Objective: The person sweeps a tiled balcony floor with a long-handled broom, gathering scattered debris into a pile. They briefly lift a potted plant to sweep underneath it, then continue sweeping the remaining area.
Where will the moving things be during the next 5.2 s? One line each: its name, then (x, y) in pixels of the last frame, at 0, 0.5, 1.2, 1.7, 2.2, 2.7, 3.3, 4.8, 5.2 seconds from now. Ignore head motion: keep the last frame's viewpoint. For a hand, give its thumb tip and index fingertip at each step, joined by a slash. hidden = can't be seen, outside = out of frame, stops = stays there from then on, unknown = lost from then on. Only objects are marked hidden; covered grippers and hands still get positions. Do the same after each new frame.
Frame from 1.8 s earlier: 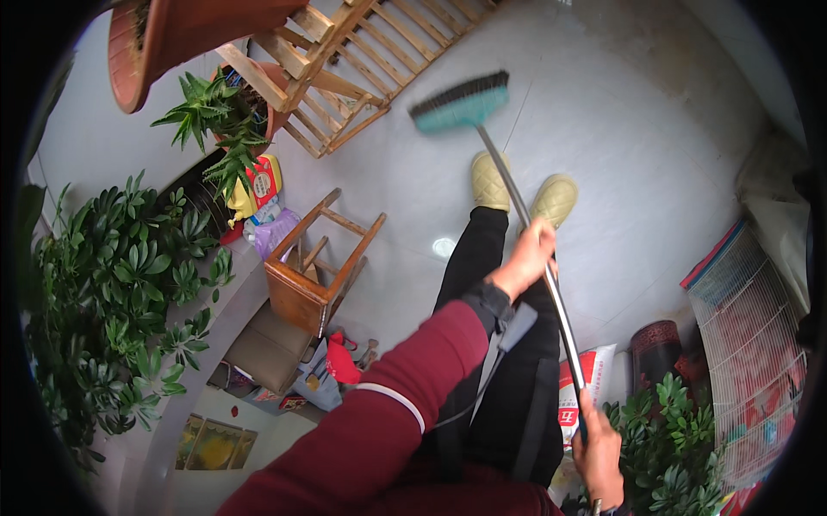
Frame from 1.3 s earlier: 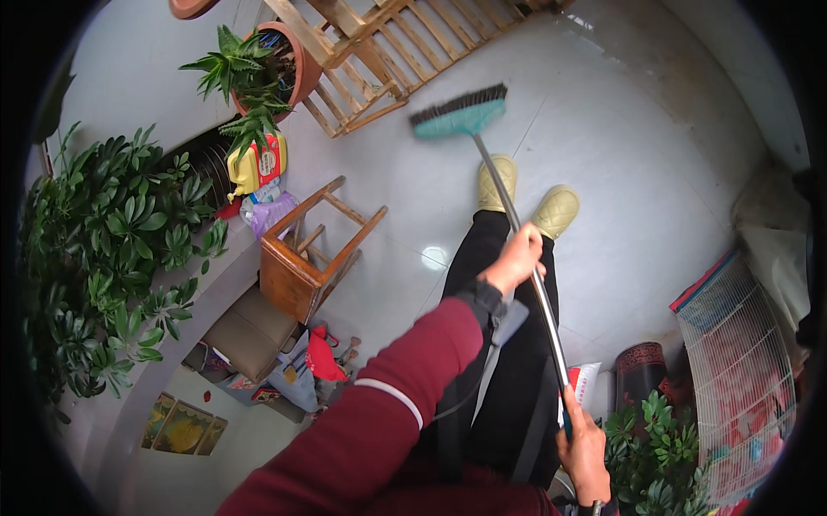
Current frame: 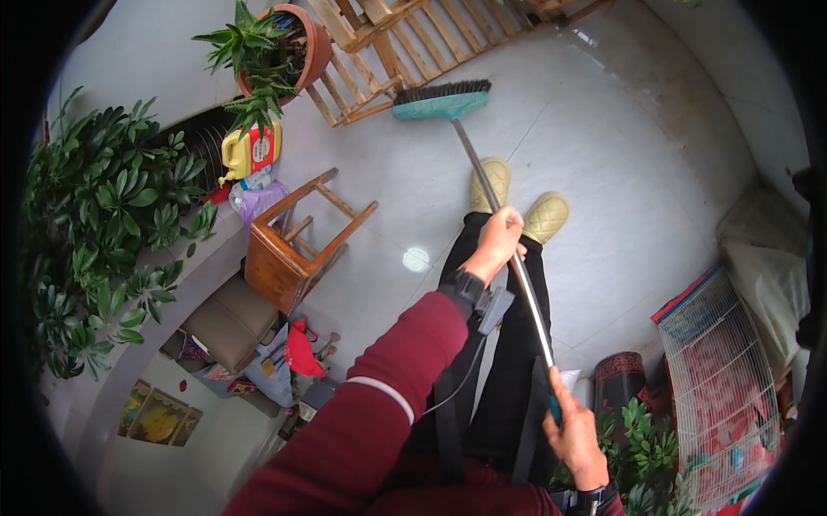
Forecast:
teal broom with metal handle: (491, 196) (472, 188) (457, 249) (373, 214) (336, 209) (316, 242) (328, 264) (405, 269) (445, 289)
small clump of leaf scraps: hidden hidden hidden hidden hidden (350, 150) (499, 247) stops
left hand: (526, 228)/(526, 227) (508, 227)/(509, 228) (509, 293)/(510, 290) (409, 234)/(412, 229) (359, 230)/(366, 228) (341, 249)/(344, 249) (354, 295)/(357, 292) (403, 295)/(406, 293) (431, 329)/(430, 327)
right hand: (557, 423)/(562, 378) (547, 418)/(548, 376) (574, 454)/(571, 414) (463, 400)/(457, 356) (342, 385)/(350, 351) (339, 388)/(343, 357) (338, 423)/(347, 391) (360, 384)/(370, 358) (383, 413)/(392, 392)

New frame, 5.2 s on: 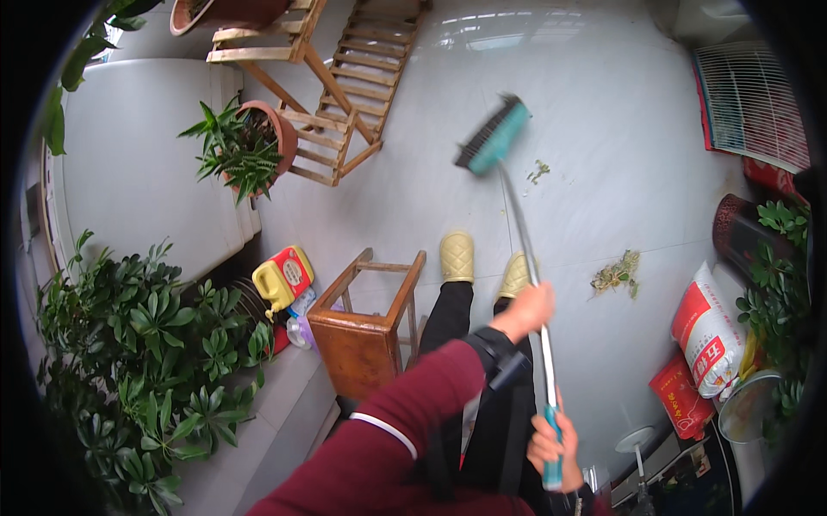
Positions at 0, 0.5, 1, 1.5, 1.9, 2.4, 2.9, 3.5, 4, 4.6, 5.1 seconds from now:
teal broom with metal handle: (525, 239) (512, 168) (609, 309) (524, 298) (611, 343) (598, 318) (582, 204) (465, 73) (406, 50) (472, 107) (409, 84)
small clump of leaf scraps: (539, 170) (539, 170) (539, 170) (539, 170) (613, 253) (596, 253) stops
left hand: (547, 297)/(545, 299) (539, 237)/(541, 212) (600, 388)/(599, 379) (540, 365)/(538, 360) (603, 425)/(602, 421) (601, 380)/(598, 377) (606, 303)/(595, 268) (499, 125)/(496, 134) (438, 85)/(436, 86) (515, 145)/(514, 154) (455, 112)/(461, 120)
right hand: (560, 416)/(555, 389) (562, 344)/(549, 303) (595, 462)/(594, 463) (556, 440)/(549, 406) (597, 488)/(599, 464) (616, 450)/(613, 431) (614, 433)/(620, 391) (548, 319)/(556, 251) (517, 212)/(509, 156) (623, 281)/(598, 214) (592, 221)/(554, 166)

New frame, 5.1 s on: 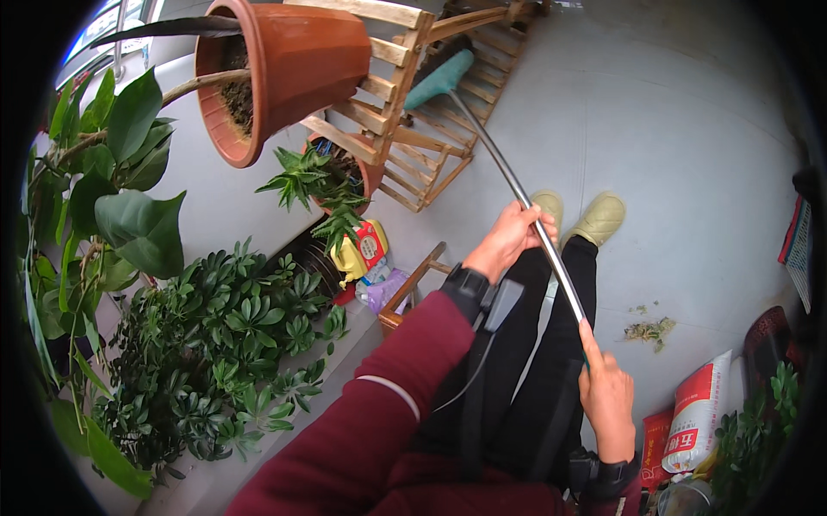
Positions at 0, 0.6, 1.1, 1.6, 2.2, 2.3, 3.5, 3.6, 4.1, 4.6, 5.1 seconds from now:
teal broom with metal handle: (507, 172) (573, 264) (556, 352) (560, 292) (523, 199) (520, 193) (602, 158) (606, 152) (668, 238) (652, 259) (642, 263)
left hand: (545, 212)/(549, 221) (597, 318)/(596, 314) (547, 333)/(539, 330) (583, 328)/(578, 327) (569, 239)/(567, 246) (560, 223)/(560, 231) (632, 273)/(628, 276) (631, 246)/(631, 256) (595, 205)/(591, 205) (511, 45)/(500, 36) (505, 28)/(505, 34)
right hand: (598, 381)/(595, 335) (591, 509)/(612, 484) outside/(572, 512) outside/(593, 505) (570, 424)/(574, 386) (562, 392)/(563, 354) (600, 455)/(613, 389) (613, 415)/(624, 353) (612, 483)/(643, 440) (615, 452)/(617, 455) (629, 429)/(631, 436)

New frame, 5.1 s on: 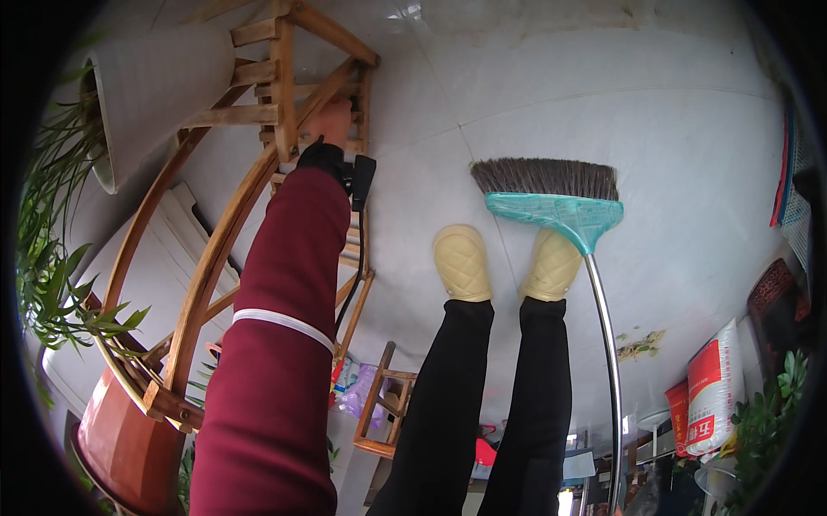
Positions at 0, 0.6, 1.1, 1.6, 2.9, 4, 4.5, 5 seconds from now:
teal broom with metal handle: (606, 322) (648, 185) (639, 339) (640, 265) (652, 24) outside (667, 222) (577, 229)
green leaf piece: hidden (345, 108) (501, 244) (494, 235) stops
tiny dark leaf fragment: hidden hidden hidden hidden (518, 235) hidden (471, 203) (471, 203)
left hand: (344, 99)/(349, 104) (359, 107)/(353, 104) (480, 274)/(479, 258) (360, 114)/(352, 108) (501, 250)/(500, 244) (463, 272)/(462, 273) (398, 241)/(405, 235) (235, 141)/(267, 109)
right hand: (603, 509)/(608, 512) (674, 436)/(682, 412) outside (647, 486)/(657, 471) (785, 309)/(787, 286) unknown

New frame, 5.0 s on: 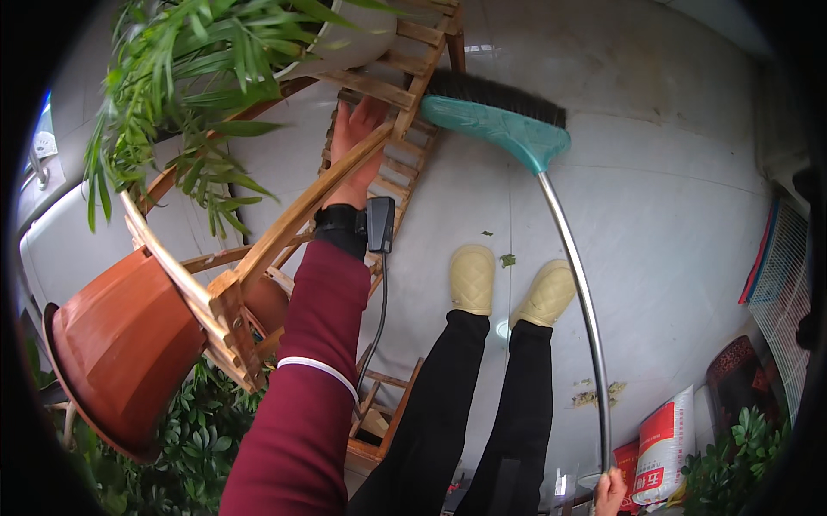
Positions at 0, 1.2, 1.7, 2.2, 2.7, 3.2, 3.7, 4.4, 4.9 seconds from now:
teal broom with metal handle: (578, 268) (572, 317) (545, 317) (616, 276) (522, 358) (579, 399) (549, 432) (425, 498) (497, 499)
left hand: (344, 106)/(375, 92) (424, 225)/(433, 232) (441, 317)/(450, 318) (398, 402)/(406, 401) (405, 408)/(413, 405) (363, 425)/(369, 424) (390, 451)/(396, 448) (391, 471)/(396, 469) (388, 467)/(394, 464)
right hand: (602, 474)/(601, 472) (623, 484)/(628, 477) (608, 483)/(617, 470) (627, 483)/(644, 459) (567, 496)/(577, 475) (569, 514)/(584, 496) outside/(570, 502) outside outside

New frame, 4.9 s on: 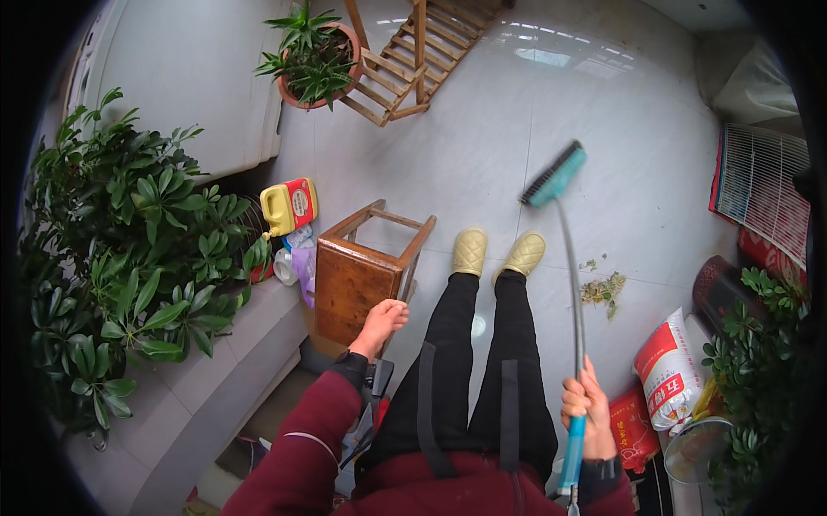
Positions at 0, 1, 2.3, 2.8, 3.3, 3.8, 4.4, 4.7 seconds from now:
teal broom with metal handle: (572, 271) (449, 260) (596, 322) (623, 365) (686, 131) (680, 240) (736, 199) (690, 271)
left hand: (399, 306)/(406, 307) (386, 308)/(393, 309) (471, 318)/(468, 320) (579, 379)/(567, 377) (671, 173)/(663, 180) (650, 309)/(642, 299) (709, 223)/(700, 225) (644, 303)/(640, 295)
right hand: (584, 375)/(585, 353) (468, 334)/(465, 313) (557, 440)/(564, 415) (561, 478)/(569, 459) (691, 245)/(688, 223) (668, 379)/(657, 362) (724, 261)/(716, 250) (657, 362)/(649, 348)

